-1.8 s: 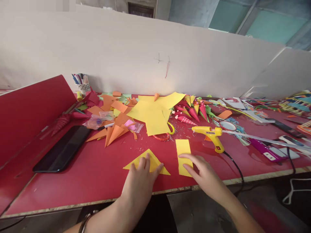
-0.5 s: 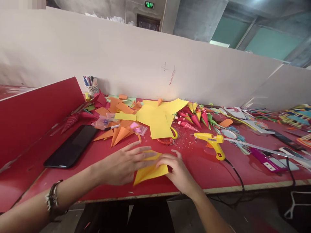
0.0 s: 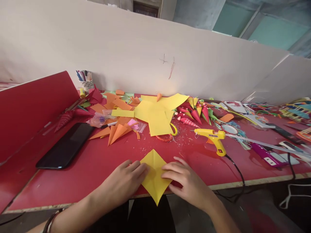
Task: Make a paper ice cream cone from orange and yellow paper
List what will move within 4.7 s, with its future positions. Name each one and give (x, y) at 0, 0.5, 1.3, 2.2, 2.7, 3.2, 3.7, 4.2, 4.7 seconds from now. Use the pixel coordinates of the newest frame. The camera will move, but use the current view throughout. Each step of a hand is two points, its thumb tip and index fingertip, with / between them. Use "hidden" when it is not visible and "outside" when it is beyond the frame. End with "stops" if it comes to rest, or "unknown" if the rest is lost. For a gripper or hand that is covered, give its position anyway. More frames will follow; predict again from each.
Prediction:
folded yellow paper square: (155, 175) (154, 162) stops
left hand: (140, 177)/(150, 172) (140, 166)/(135, 172) (139, 165)/(140, 159) (139, 172)/(135, 177) (137, 173)/(138, 174) (138, 177)/(136, 180) (137, 171)/(130, 178) (136, 166)/(129, 174) (140, 172)/(150, 166)
right hand: (171, 181)/(160, 179) (166, 164)/(169, 173) (166, 164)/(170, 171) (169, 168)/(168, 174) (168, 171)/(164, 172) (169, 172)/(168, 177) (165, 164)/(169, 173) (165, 161)/(170, 170) (165, 161)/(169, 169)

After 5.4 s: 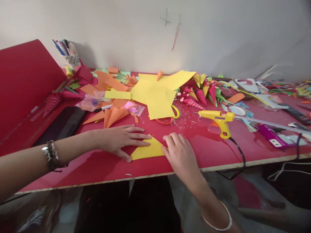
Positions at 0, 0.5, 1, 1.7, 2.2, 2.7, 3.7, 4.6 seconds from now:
folded yellow paper square: (150, 150) (149, 148) (152, 150) (152, 161) (148, 148) (140, 126) (130, 123) (136, 119)
left hand: (132, 160)/(150, 145) (130, 161)/(150, 145) (130, 161)/(151, 145) (147, 180)/(149, 162) (144, 140)/(137, 146) (119, 107)/(120, 112) (124, 116)/(114, 125) (118, 108)/(116, 114)
right hand: (164, 146)/(162, 144) (142, 177)/(139, 159) (176, 171)/(172, 155) (158, 179)/(151, 164) (148, 143)/(159, 152) (156, 115)/(167, 124) (158, 107)/(156, 110) (146, 116)/(152, 124)

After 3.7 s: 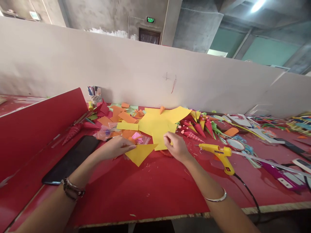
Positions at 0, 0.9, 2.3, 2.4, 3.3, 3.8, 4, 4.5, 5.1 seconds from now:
folded yellow paper square: (140, 153) (145, 150) (149, 148) (148, 147) (149, 157) (151, 157) (151, 157) (149, 156) (148, 157)
large yellow paper sheet: (178, 114) (178, 114) (178, 114) (178, 114) (177, 113) (171, 106) (168, 106) (168, 111) (176, 114)
small orange paper cone: (162, 109) (162, 109) (162, 109) (162, 109) (162, 109) (160, 107) (157, 106) (155, 110) (155, 110)
left hand: (136, 147)/(126, 155) (131, 139)/(128, 144) (146, 151)/(149, 149) (144, 149)/(147, 148) (147, 155)/(147, 159) (148, 155)/(147, 160) (147, 154)/(146, 160) (146, 154)/(146, 160) (146, 152)/(149, 157)
right hand: (164, 140)/(163, 142) (154, 147)/(159, 155) (160, 139)/(157, 146) (159, 141)/(156, 140) (181, 112)/(183, 112) (176, 112)/(175, 113) (175, 112)/(173, 115) (174, 115)/(176, 111) (167, 157)/(156, 146)

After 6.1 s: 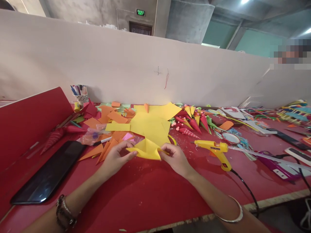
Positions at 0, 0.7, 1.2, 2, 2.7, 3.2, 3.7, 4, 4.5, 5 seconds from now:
folded yellow paper square: (146, 150) (148, 148) (147, 151) (151, 154) (149, 155) (148, 159) (151, 163) (147, 163) (149, 159) (147, 161)
left hand: (138, 151)/(134, 153) (139, 153)/(136, 145) (146, 159)/(143, 163) (147, 162)/(147, 166) (145, 163)/(146, 166) (146, 165)/(147, 166) (144, 167)/(146, 169) (148, 171)/(147, 172) (144, 161)/(150, 169) (151, 170)/(148, 174)
right hand: (158, 151)/(161, 157) (156, 153)/(155, 156) (154, 158)/(154, 160) (152, 163)/(151, 161) (152, 162)/(150, 159) (149, 165)/(147, 164) (150, 167)/(153, 171) (150, 167)/(147, 168) (154, 159)/(154, 160) (152, 163)/(155, 163)

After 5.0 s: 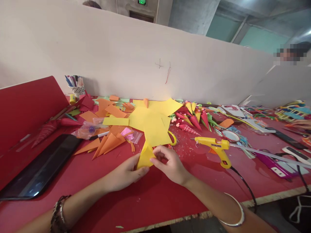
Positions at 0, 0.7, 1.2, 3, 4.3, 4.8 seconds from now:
folded yellow paper square: (146, 157) (147, 155) (145, 159) (145, 166) (143, 163) (144, 163)
left hand: (151, 167)/(147, 170) (152, 161)/(146, 174) (150, 159)/(150, 175) (140, 159)/(143, 174) (146, 158)/(137, 170) (150, 171)/(154, 179)
right hand: (151, 159)/(154, 159) (150, 158)/(152, 166) (149, 162)/(155, 172) (152, 162)/(152, 164) (155, 162)/(146, 154) (152, 160)/(155, 164)

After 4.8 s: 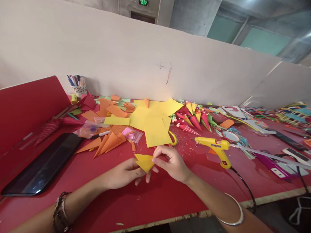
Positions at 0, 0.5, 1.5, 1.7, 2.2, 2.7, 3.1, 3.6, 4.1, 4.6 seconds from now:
folded yellow paper square: (145, 162) (144, 160) (146, 164) (150, 155) (147, 167) (146, 178) (150, 174) (150, 166) (149, 163) (138, 150)
left hand: (150, 170)/(155, 178) (153, 167)/(150, 178) (147, 158)/(145, 167) (146, 154)/(149, 164) (149, 162)/(147, 173) (151, 170)/(149, 182) (152, 168)/(142, 182) (151, 163)/(151, 177) (148, 160)/(140, 173) (136, 148)/(130, 156)
right hand: (152, 159)/(156, 163) (152, 158)/(153, 160) (151, 158)/(154, 165) (153, 154)/(152, 161) (149, 165)/(158, 177) (149, 166)/(159, 177) (152, 161)/(167, 167) (149, 164)/(157, 178) (149, 168)/(158, 180) (161, 146)/(156, 134)

